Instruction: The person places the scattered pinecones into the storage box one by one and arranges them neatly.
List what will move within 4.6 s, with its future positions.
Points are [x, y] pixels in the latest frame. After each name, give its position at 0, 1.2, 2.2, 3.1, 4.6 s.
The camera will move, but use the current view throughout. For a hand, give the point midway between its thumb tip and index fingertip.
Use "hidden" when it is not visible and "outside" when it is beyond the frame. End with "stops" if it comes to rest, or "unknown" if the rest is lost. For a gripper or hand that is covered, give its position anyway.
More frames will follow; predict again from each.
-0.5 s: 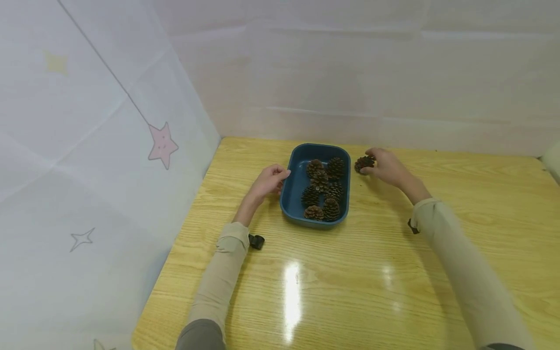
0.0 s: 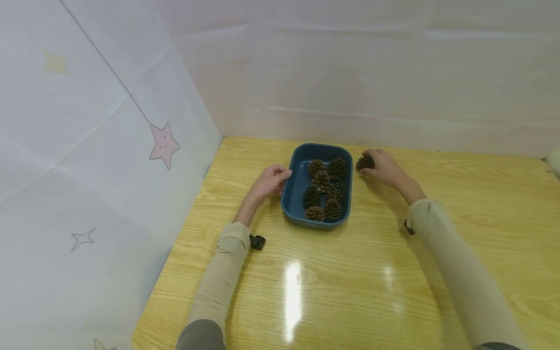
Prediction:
dark brown pinecone: [366, 163] [366, 163] [367, 159] [365, 153] [333, 155]
right hand: [355, 163] [356, 161] [355, 159] [353, 154] [321, 156]

